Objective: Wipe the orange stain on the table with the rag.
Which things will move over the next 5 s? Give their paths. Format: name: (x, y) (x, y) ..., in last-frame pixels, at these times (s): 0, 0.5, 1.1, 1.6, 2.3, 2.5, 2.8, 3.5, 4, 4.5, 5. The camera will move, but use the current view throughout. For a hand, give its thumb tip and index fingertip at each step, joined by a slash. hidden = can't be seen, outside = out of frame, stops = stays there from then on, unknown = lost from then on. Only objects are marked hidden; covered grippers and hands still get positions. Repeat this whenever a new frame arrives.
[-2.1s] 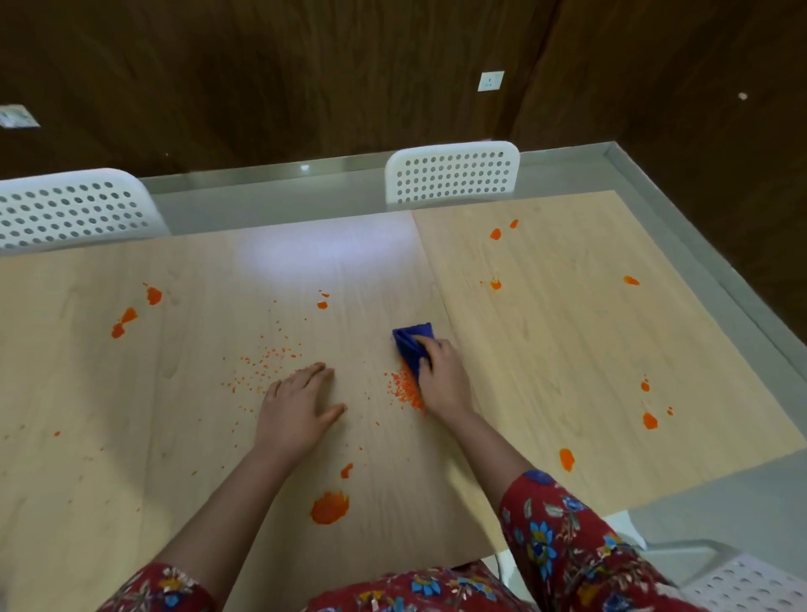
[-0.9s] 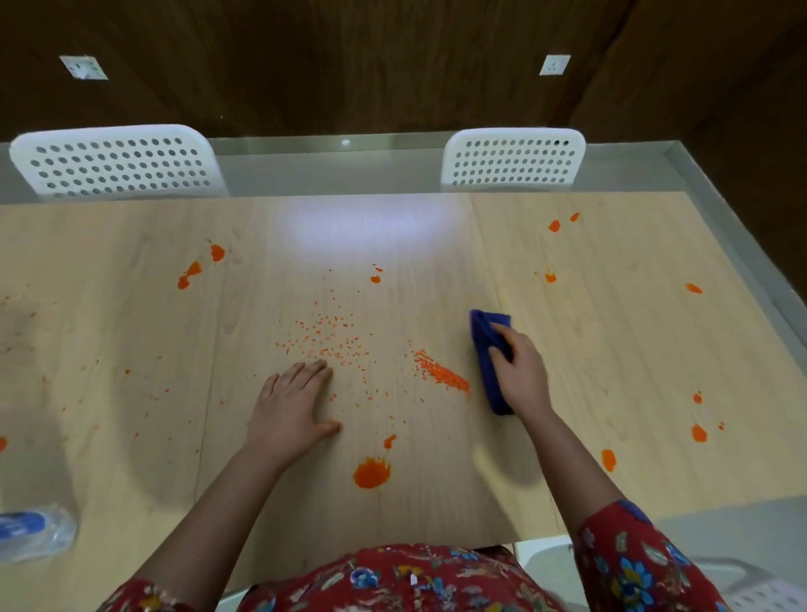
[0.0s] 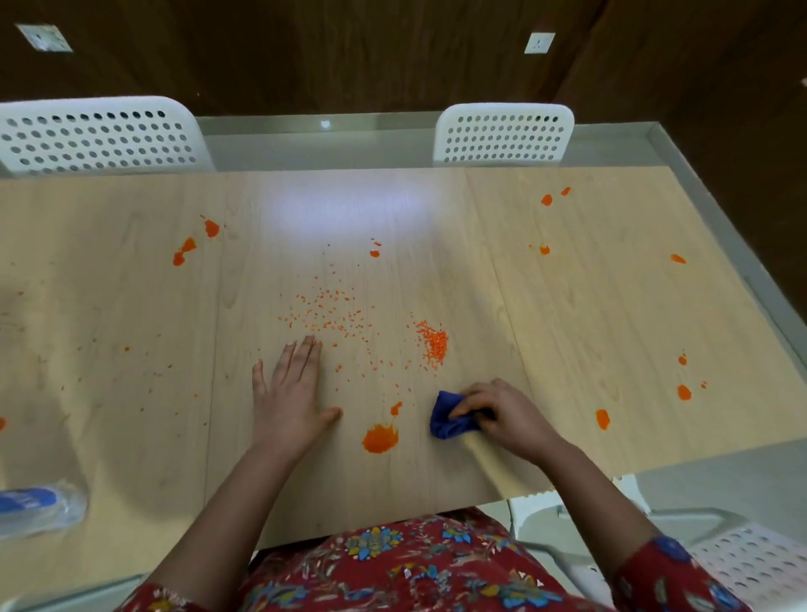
blue rag: (454, 414) (419, 383) (376, 384) (327, 368) (451, 328) (378, 311) (430, 288) (356, 256) (323, 232) (317, 259) (415, 300)
pile of orange grains: (434, 342) (434, 342) (434, 342) (434, 342) (428, 340) (359, 330) (321, 343) stops
left hand: (340, 397)/(309, 330) (304, 416)/(260, 354) (302, 415)/(248, 354) (271, 374)/(233, 321) (288, 342)/(250, 285) (285, 331)/(253, 286) (282, 328)/(255, 287) (282, 327)/(252, 285) (282, 320)/(255, 285) (285, 329)/(256, 286) (285, 329)/(257, 285)
right hand: (477, 417)/(450, 415) (438, 380)/(413, 383) (394, 382)/(372, 385) (341, 365)/(317, 364) (447, 330)/(457, 312) (372, 320)/(380, 298) (431, 290)/(436, 273) (369, 263)/(362, 244) (341, 240)/(327, 224) (334, 263)/(317, 251) (421, 300)/(418, 282)

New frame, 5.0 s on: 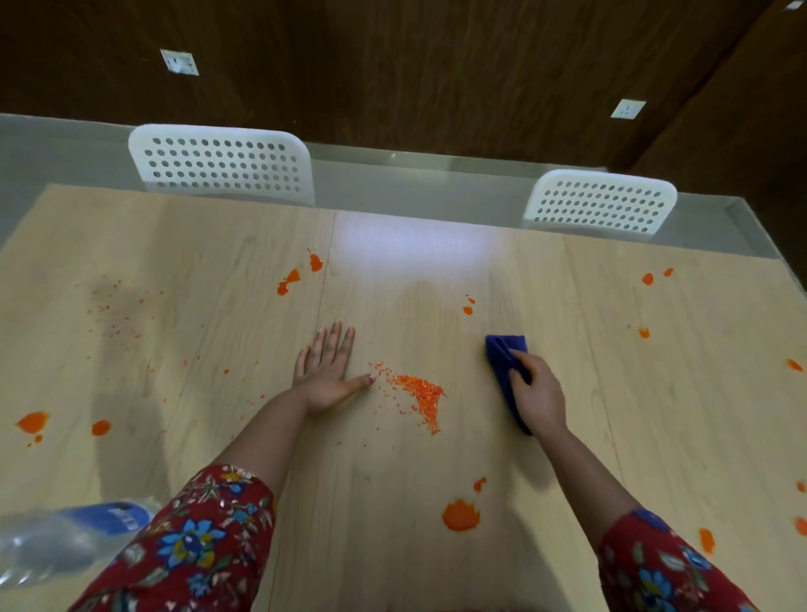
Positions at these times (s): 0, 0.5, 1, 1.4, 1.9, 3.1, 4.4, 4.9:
blue rag: (507, 368) (426, 338) (413, 360) (431, 394) (435, 456) (327, 339) (307, 464) (338, 396)
pile of orange grains: (424, 395) (424, 395) (424, 395) (424, 395) (424, 395) (424, 395) (295, 417) (273, 416)
left hand: (374, 377)/(351, 327) (316, 390)/(295, 356) (321, 406)/(296, 362) (321, 493)/(267, 414) (324, 494)/(280, 402) (321, 491)/(269, 406) (284, 503)/(244, 438) (253, 507)/(219, 450)
right hand: (514, 370)/(512, 349) (435, 350)/(432, 327) (425, 364)/(408, 347) (428, 393)/(432, 371) (429, 441)/(444, 415) (342, 351)/(329, 326) (306, 443)/(321, 422) (339, 379)/(345, 356)

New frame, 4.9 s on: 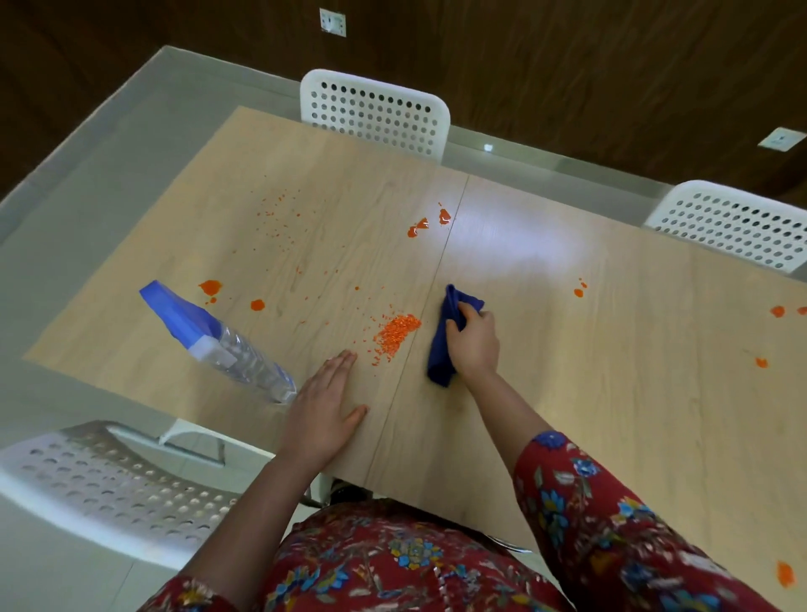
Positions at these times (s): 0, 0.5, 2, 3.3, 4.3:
blue rag: (448, 333) (467, 356) (474, 371) (437, 334) (413, 391)
clear spray bottle with blue nozzle: (224, 350) (224, 350) (573, 259) (584, 271) (584, 271)
left hand: (366, 399)/(349, 345) (330, 410)/(332, 390) (340, 346)/(346, 339) (305, 368)/(287, 332) (317, 418)/(313, 372)
right hand: (452, 318)/(458, 301) (467, 366)/(470, 338) (535, 290)/(554, 288) (439, 317)/(441, 306) (411, 372)/(422, 352)

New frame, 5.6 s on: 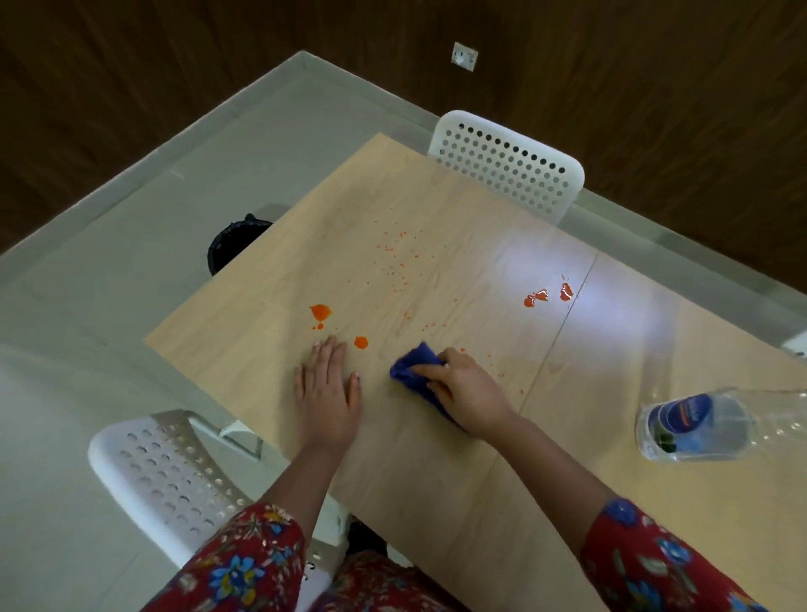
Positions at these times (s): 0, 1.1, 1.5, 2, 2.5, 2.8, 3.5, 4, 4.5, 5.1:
blue rag: (421, 376) (429, 323) (499, 331) (483, 343) (561, 434) (490, 421) (550, 520) (591, 507) (462, 432) (504, 360)
left hand: (353, 373)/(339, 346) (388, 359)/(376, 329) (391, 359)/(378, 332) (390, 357)/(377, 329) (391, 359)/(382, 335) (395, 362)/(390, 340) (404, 374)/(403, 359) (409, 381)/(410, 368) (398, 372)/(399, 360) (338, 317)/(342, 304)
right hand: (430, 378)/(411, 362) (444, 333)/(423, 321) (505, 315)/(505, 293) (490, 328)/(500, 315) (570, 414)/(573, 395) (500, 404)/(512, 387) (567, 500)/(585, 484) (608, 486)/(602, 457) (478, 434)/(459, 430) (512, 350)/(523, 342)

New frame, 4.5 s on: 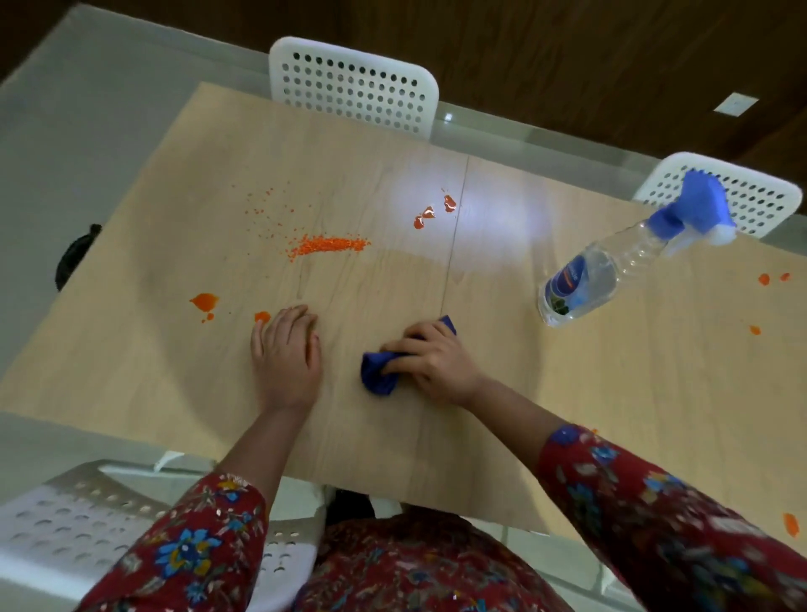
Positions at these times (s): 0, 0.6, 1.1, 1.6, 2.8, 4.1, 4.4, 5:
blue rag: (391, 366) (412, 287) (331, 207) (297, 156) (295, 194) (278, 286) (216, 225) (315, 233)
pile of orange grains: (328, 245) (328, 245) (328, 245) (328, 245) (311, 248) (285, 233) stops
left hand: (311, 333)/(309, 322) (225, 300)/(227, 286) (159, 263)/(163, 251) (161, 266)/(164, 251) (165, 269)/(162, 253) stops
right hand: (406, 362)/(388, 365) (415, 275)/(424, 264) (333, 196)/(333, 177) (305, 163)/(300, 143) (302, 194)/(294, 179) (295, 285)/(273, 282) (239, 234)/(216, 224) (308, 237)/(322, 222)

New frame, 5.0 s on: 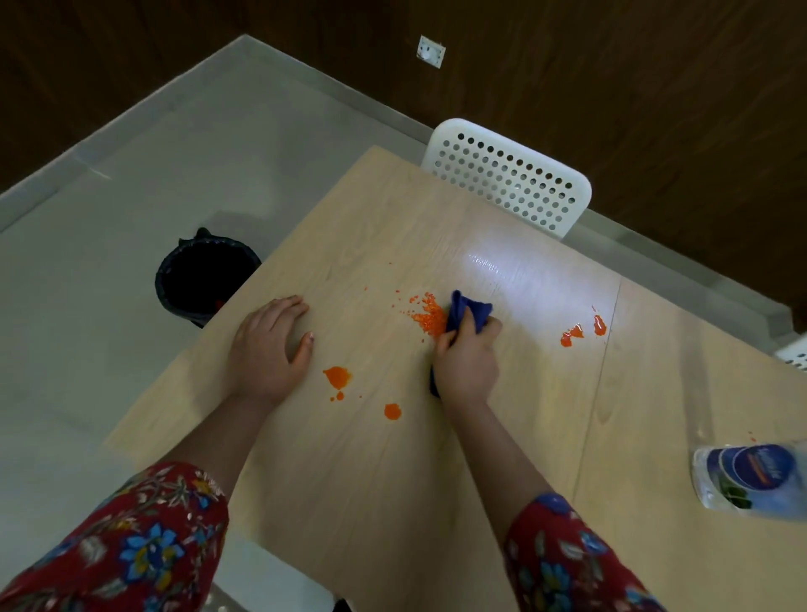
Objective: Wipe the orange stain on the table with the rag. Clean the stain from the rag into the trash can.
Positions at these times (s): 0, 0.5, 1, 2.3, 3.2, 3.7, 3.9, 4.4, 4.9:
blue rag: (459, 326) (461, 286) (424, 283) (75, 361) (176, 239) (217, 276) (219, 272) (201, 231) (222, 215)
trash can with black liner: (207, 278) (207, 278) (207, 278) (207, 278) (207, 278) (214, 281) (212, 277) (187, 234) (204, 208)
pile of orange grains: (430, 317) (392, 300) stops
left hand: (309, 334)/(305, 307) (308, 334)/(304, 306) (307, 332)/(304, 309) outside (103, 227)/(111, 231) (173, 286)/(161, 290) (177, 283)/(161, 290) (160, 230)/(157, 230) (155, 184)/(151, 187)
right hand: (453, 330)/(467, 314) (464, 282)/(469, 268) (439, 274)/(433, 255) (68, 330)/(74, 314) (173, 228)/(166, 234) (211, 263)/(218, 273) (215, 259)/(222, 267) (197, 218)/(208, 221) (217, 194)/(247, 205)

